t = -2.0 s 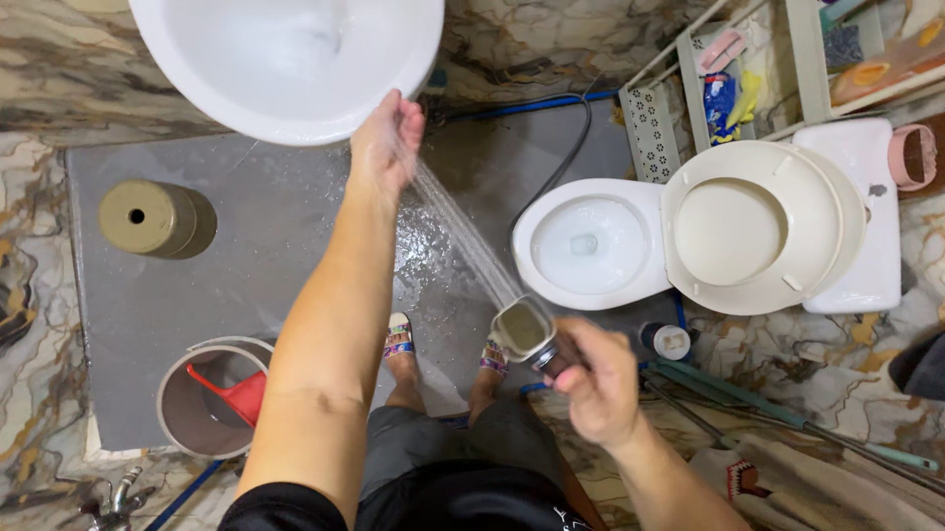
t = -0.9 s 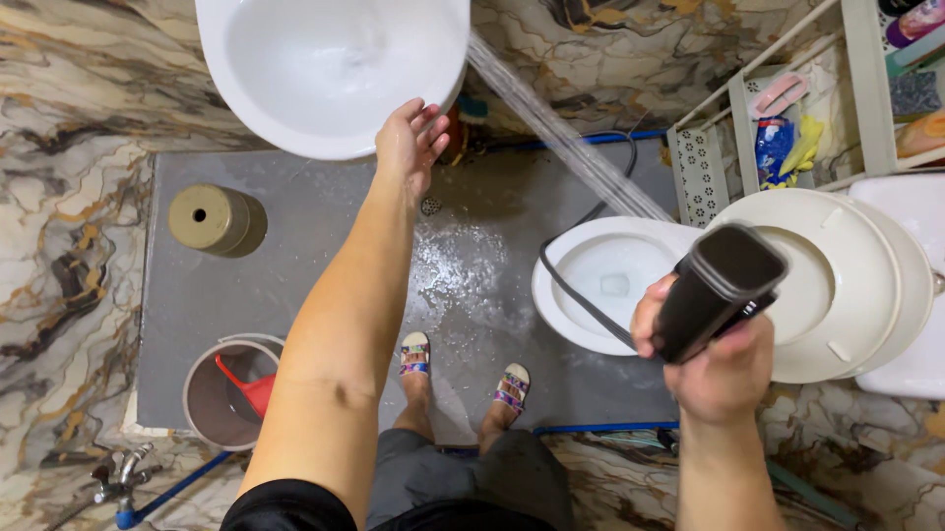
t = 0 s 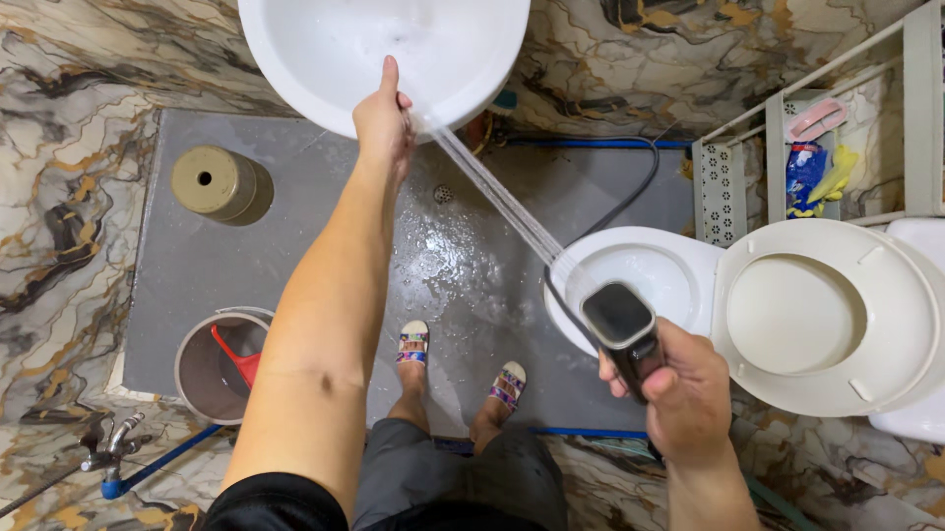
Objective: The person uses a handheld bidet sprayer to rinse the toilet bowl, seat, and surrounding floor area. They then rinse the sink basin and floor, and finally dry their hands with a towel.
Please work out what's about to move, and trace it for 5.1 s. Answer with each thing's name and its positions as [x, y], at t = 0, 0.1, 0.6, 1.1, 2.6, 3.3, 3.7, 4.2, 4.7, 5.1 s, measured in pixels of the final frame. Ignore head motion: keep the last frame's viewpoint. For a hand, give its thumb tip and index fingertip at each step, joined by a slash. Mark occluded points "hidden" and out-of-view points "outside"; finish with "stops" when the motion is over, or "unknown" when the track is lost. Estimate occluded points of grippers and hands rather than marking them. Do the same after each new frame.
black handheld bidet sprayer with hose: [628, 336] [641, 343] [746, 333] [570, 365] [503, 323] [486, 346] [656, 335] [864, 369] [840, 311] [607, 306]
left hand: [395, 68]/[409, 98] [405, 72]/[405, 102] [382, 65]/[375, 52] [393, 36]/[392, 31] [344, 98]/[284, 78] [335, 131]/[380, 128] [412, 114]/[451, 108] [474, 56]/[481, 20] [500, 32]/[496, 11] [457, 109]/[422, 79]
right hand: [673, 384]/[608, 345] [687, 389]/[617, 345] [662, 341]/[683, 326] [578, 398]/[543, 356] [505, 369]/[492, 308] [507, 378]/[509, 335] [689, 374]/[621, 333] [897, 415]/[773, 360] [869, 354]/[749, 311] [619, 341]/[583, 308]

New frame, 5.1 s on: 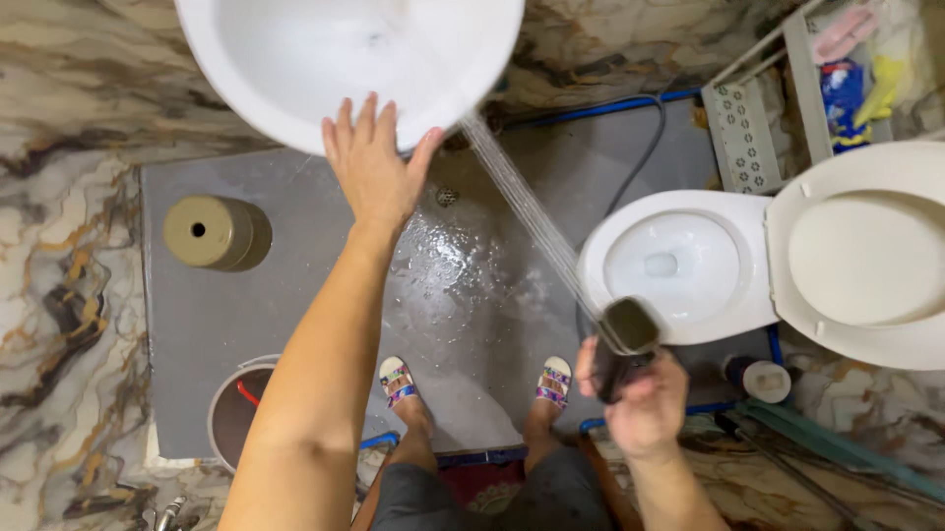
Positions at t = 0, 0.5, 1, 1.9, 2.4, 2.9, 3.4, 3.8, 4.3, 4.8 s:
black handheld bidet sprayer with hose: [625, 347] [326, 378] [226, 370] [498, 477] [790, 447] [857, 358] [690, 311] [899, 168] [929, 146] [939, 159]
left hand: [429, 141]/[387, 114] [287, 156]/[335, 146] [302, 196]/[317, 183] [415, 196]/[428, 189] [412, 132]/[431, 157] [444, 168]/[446, 162] [448, 187]/[456, 190] [399, 227]/[399, 220] [418, 281]/[417, 269] [484, 290]/[470, 273]
right hand: [646, 390]/[597, 348] [311, 409]/[354, 374] [207, 412]/[257, 364] outside/[495, 458] [844, 494]/[721, 434] [917, 406]/[782, 363] [730, 312]/[666, 320] outside/[873, 192] outside/[885, 176] outside/[914, 172]

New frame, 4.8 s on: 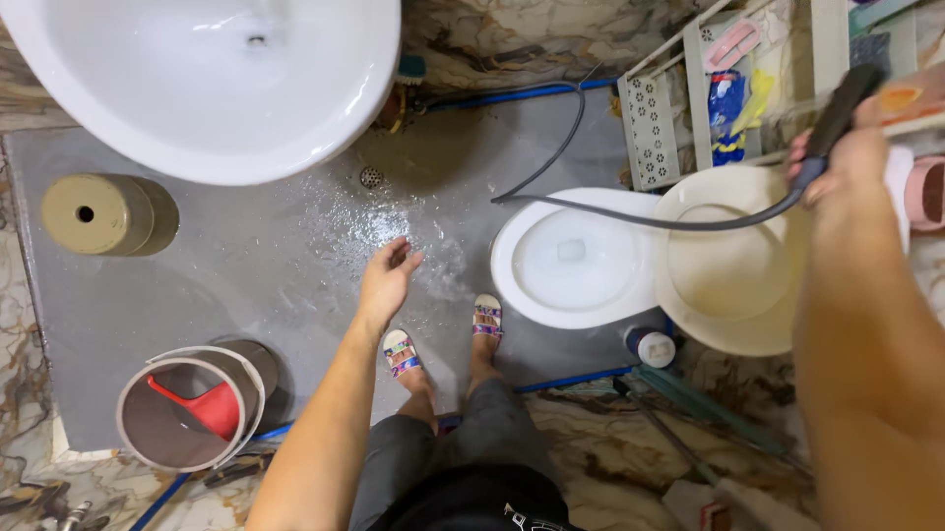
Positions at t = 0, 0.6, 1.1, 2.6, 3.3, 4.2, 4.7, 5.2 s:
black handheld bidet sprayer with hose: [837, 118] [780, 114] [795, 89] [939, 76] [840, 75] [851, 84] [778, 117] [746, 419]
left hand: [418, 255]/[403, 237] [467, 263]/[453, 253] [469, 265]/[457, 257] [496, 270]/[483, 260] [519, 263]/[506, 252] [496, 273]/[484, 264] [448, 281]/[439, 270] [406, 324]/[406, 306]
right hand: [881, 92]/[816, 131] [811, 94]/[766, 128] [827, 75]/[775, 109] [943, 55]/[906, 71] [856, 34]/[840, 69] [888, 68]/[833, 109] [816, 103]/[758, 142] [790, 434]/[724, 412]

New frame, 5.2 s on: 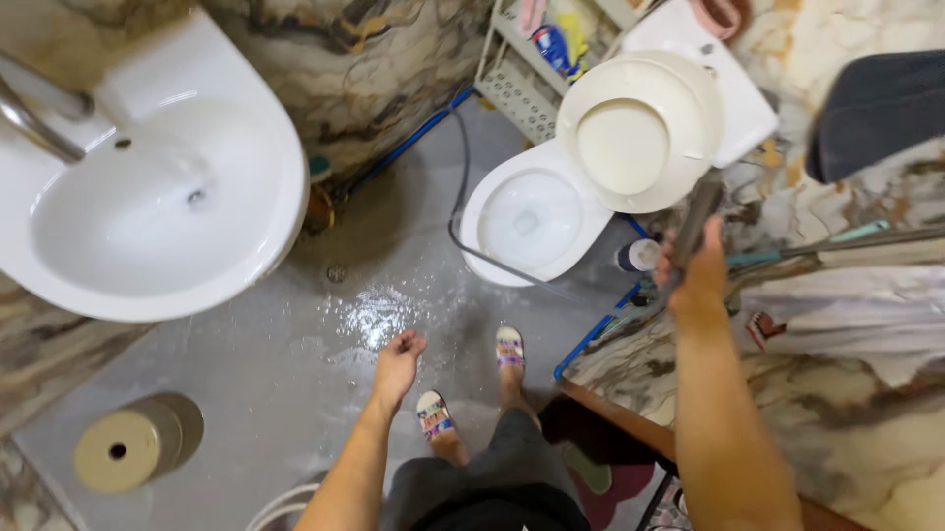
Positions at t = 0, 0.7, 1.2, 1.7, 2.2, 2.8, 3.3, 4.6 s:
black handheld bidet sprayer with hose: [692, 232] [683, 366] [673, 363] [668, 383] [601, 307] [590, 77] [586, 49] [555, 90]
left hand: [423, 342]/[416, 331] [433, 368]/[427, 356] [433, 373]/[425, 361] [430, 374]/[421, 362] [426, 373]/[419, 362] [424, 369]/[416, 361] [454, 340]/[443, 335] [450, 329]/[438, 321]
right hand: [723, 219]/[677, 238] [705, 359]/[669, 368] [697, 363]/[659, 367] [690, 382]/[653, 384] [619, 290]/[590, 316] [602, 43]/[585, 90] [599, 25]/[585, 63] [569, 72]/[551, 115]

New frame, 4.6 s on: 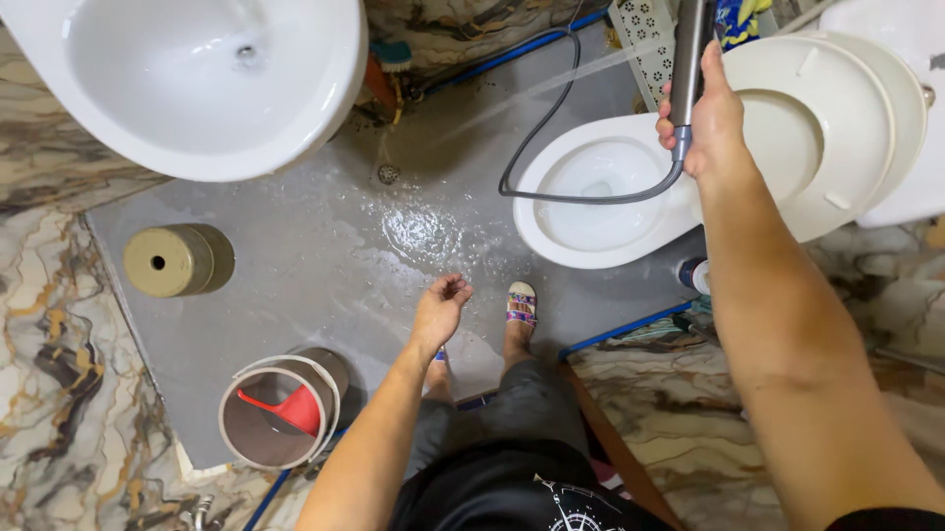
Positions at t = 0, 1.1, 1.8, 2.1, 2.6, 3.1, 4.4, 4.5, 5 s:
black handheld bidet sprayer with hose: [688, 62] [680, 447] [646, 391] [624, 360] [617, 334] [621, 339] hidden hidden hidden
left hand: [468, 290]/[460, 277] [497, 363]/[497, 343] [578, 347]/[579, 332] [579, 315]/[582, 303] [584, 298]/[589, 287] [577, 295]/[581, 285] [566, 303]/[569, 294] [565, 303]/[568, 294] [558, 309]/[562, 301]
right hand: [716, 43]/[669, 92] [707, 454]/[661, 439] [650, 397]/[628, 390] [625, 367]/[609, 358] [619, 342]/[604, 332] [623, 350]/[610, 334] [720, 305]/[704, 310] [719, 306]/[704, 313] [730, 325]/[719, 327]

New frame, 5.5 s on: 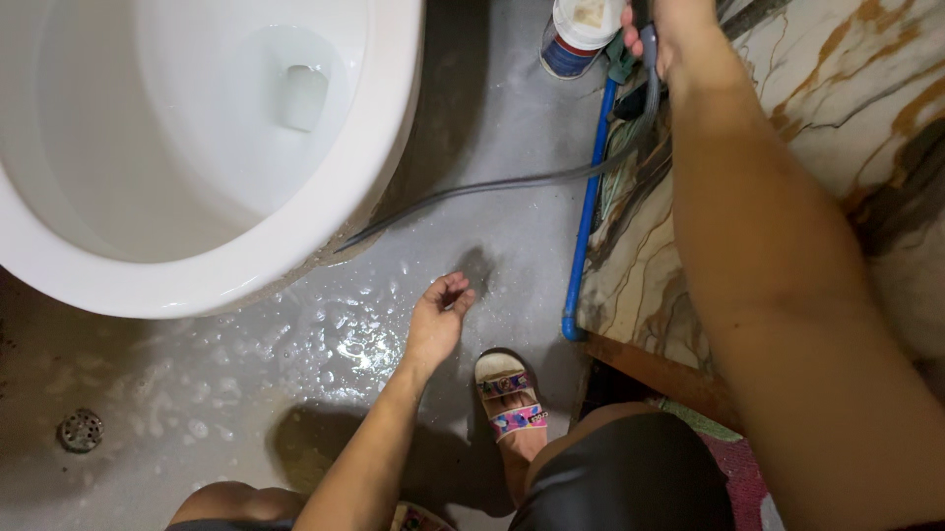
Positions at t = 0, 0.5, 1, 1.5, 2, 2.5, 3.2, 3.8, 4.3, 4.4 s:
black handheld bidet sprayer with hose: [642, 15] [653, 13] [665, 11] [599, 111] [473, 185] [326, 340] [310, 421] outside hidden hidden
left hand: [469, 293]/[462, 276] [464, 299]/[458, 283] [440, 314]/[436, 298] [449, 337]/[442, 325] [408, 333]/[397, 321] [301, 344]/[297, 346] [245, 361]/[253, 355] [166, 412]/[169, 402] outside outside
right hand: outside/[633, 1] outside/[624, 2] outside/[651, 26] [614, 84]/[594, 137] [482, 157]/[471, 206] [323, 314]/[333, 357] [313, 398]/[310, 442] outside unknown

